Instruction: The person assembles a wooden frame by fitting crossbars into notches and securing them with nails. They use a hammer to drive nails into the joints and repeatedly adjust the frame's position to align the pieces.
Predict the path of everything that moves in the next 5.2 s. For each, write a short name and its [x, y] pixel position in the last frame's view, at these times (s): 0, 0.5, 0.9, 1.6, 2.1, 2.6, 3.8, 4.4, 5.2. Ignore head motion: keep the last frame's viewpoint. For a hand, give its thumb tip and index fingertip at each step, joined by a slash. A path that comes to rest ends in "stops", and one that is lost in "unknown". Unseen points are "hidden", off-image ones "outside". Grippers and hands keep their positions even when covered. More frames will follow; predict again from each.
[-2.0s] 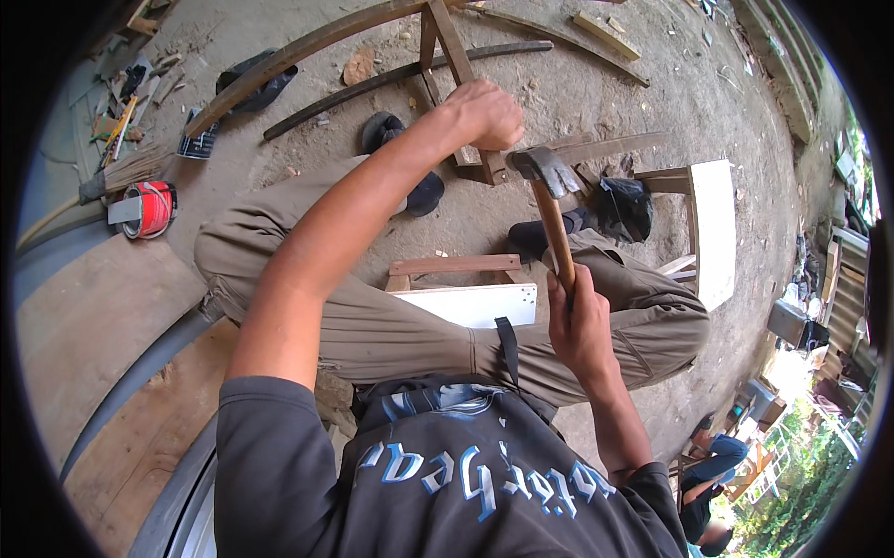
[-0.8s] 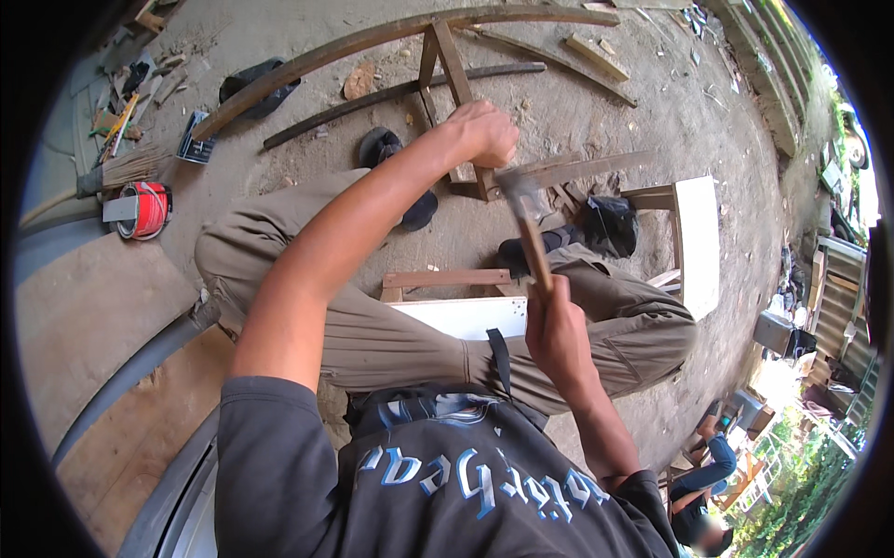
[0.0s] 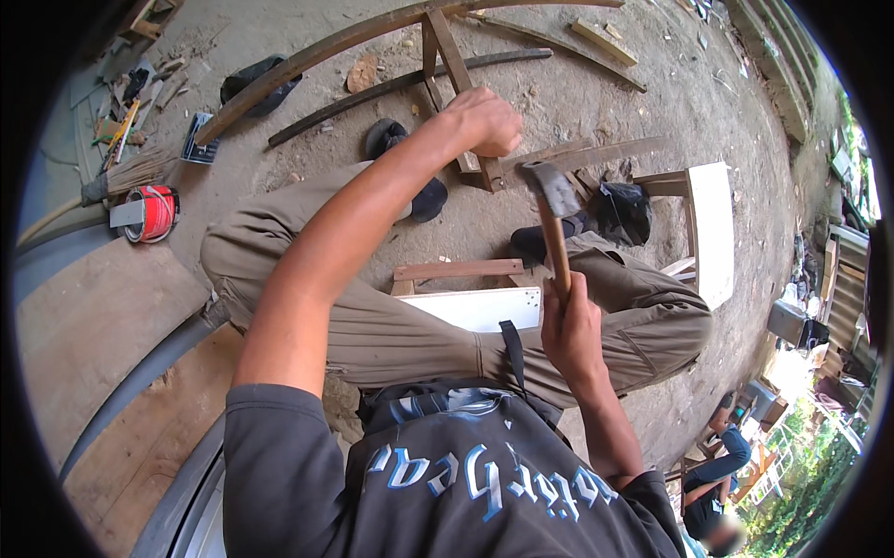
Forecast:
claw hammer with wooden handle: [553, 227] [582, 236] [540, 227] [550, 225] [569, 220] [543, 226] [578, 218] [479, 286] [507, 248]
left hand: [512, 134]/[488, 134] [506, 130]/[493, 130] [513, 133]/[490, 135] [519, 136]/[498, 132] [525, 134]/[502, 132] [526, 134]/[503, 132] [514, 135]/[499, 135] [500, 136]/[469, 133] [501, 133]/[473, 130]
right hand: [548, 289]/[557, 282] [546, 290]/[557, 280] [542, 288]/[553, 278] [546, 281]/[556, 284] [544, 286]/[554, 284] [541, 284]/[549, 287] [552, 275]/[559, 270] [516, 308]/[533, 289] [537, 294]/[553, 281]

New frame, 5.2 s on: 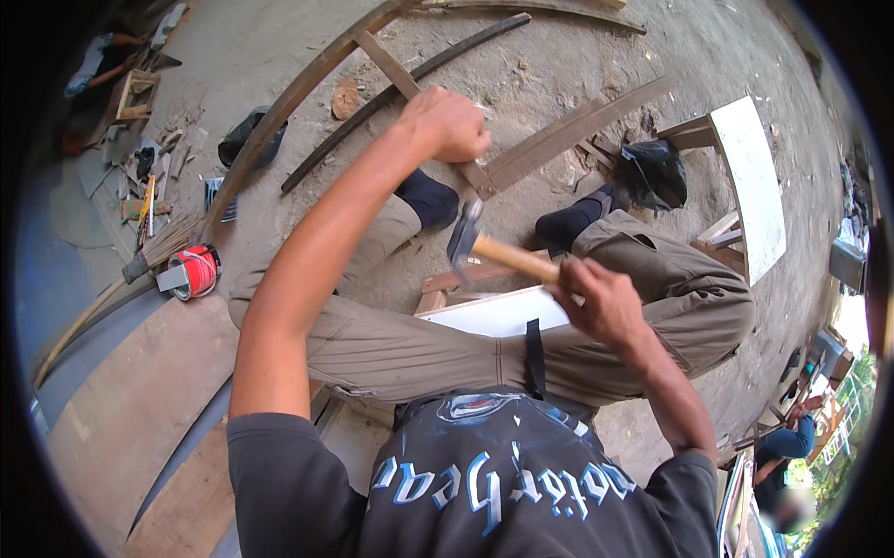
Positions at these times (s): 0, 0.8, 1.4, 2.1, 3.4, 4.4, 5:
claw hammer with wooden handle: [508, 257] [504, 299] [517, 236] [531, 222] [612, 141] [491, 23] [540, 51]
wooden frame with crossbars: [426, 109] [428, 104] [428, 99] [423, 102] [427, 108] [358, 126] [383, 137]
left hand: [478, 132]/[451, 136] [487, 132]/[457, 131] [488, 125]/[462, 124] [485, 127]/[453, 125] [370, 27]/[342, 64] [273, 115]/[269, 147] [407, 111]/[384, 129]
right hand: [547, 300]/[563, 283] [551, 323]/[562, 303] [553, 276]/[571, 267] [571, 265]/[588, 259] [569, 138]/[575, 149] [470, 55]/[489, 63] [494, 73]/[509, 82]

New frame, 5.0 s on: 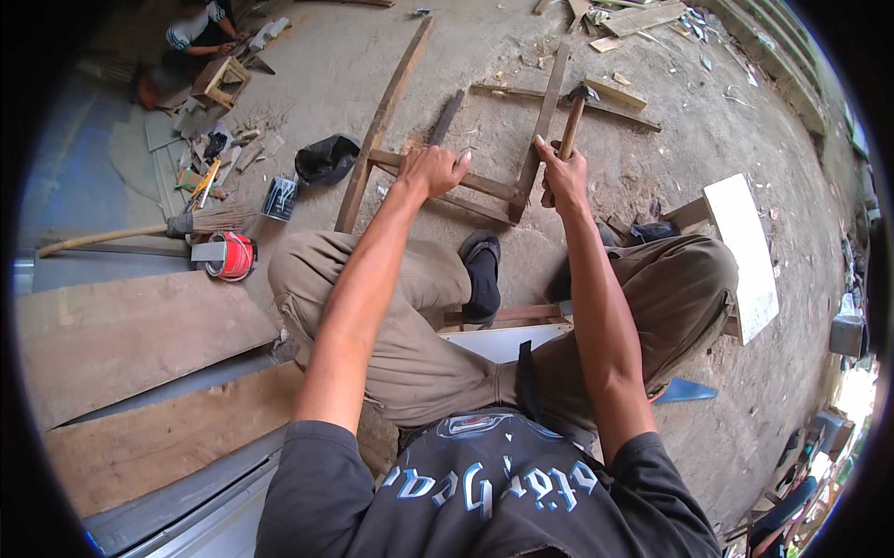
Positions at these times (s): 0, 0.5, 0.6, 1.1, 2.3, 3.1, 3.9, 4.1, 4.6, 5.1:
claw hammer with wooden handle: [571, 128] [597, 143] [606, 137] [571, 297] [600, 242] [589, 237] [591, 245] [592, 226] [597, 239] [639, 249]
wooden frame with crossbars: [447, 174] [473, 178] [474, 180] [472, 190] [473, 184] stops
left hand: [470, 158]/[448, 171] [539, 177]/[515, 187] [535, 179]/[513, 186] [527, 185]/[510, 198] [528, 180]/[511, 188] [524, 210]/[519, 199] stops
right hand: [538, 140]/[547, 152] [576, 155]/[580, 171] [590, 159]/[589, 173] [606, 286]/[625, 278] [619, 260]/[636, 264] [594, 274]/[597, 274] [594, 282]/[603, 286] [593, 269]/[601, 274] [597, 278]/[602, 285] [600, 274]/[604, 272]

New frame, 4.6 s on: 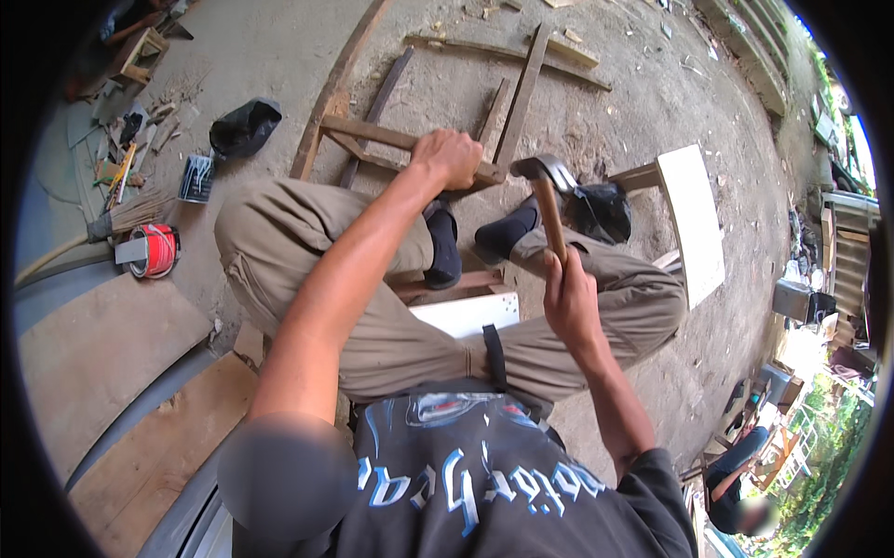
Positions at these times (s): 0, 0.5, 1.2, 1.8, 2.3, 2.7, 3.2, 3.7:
claw hammer with wooden handle: [549, 215] [598, 232] [560, 235] [607, 245] [538, 215] [558, 220] [517, 254] [522, 217]
right hand: [550, 259]/[553, 264] [554, 257]/[557, 253] [535, 259]/[543, 259] [546, 264]/[547, 267] [537, 255]/[540, 260] [534, 259]/[538, 261] [525, 280]/[542, 270] [560, 226]/[576, 217]

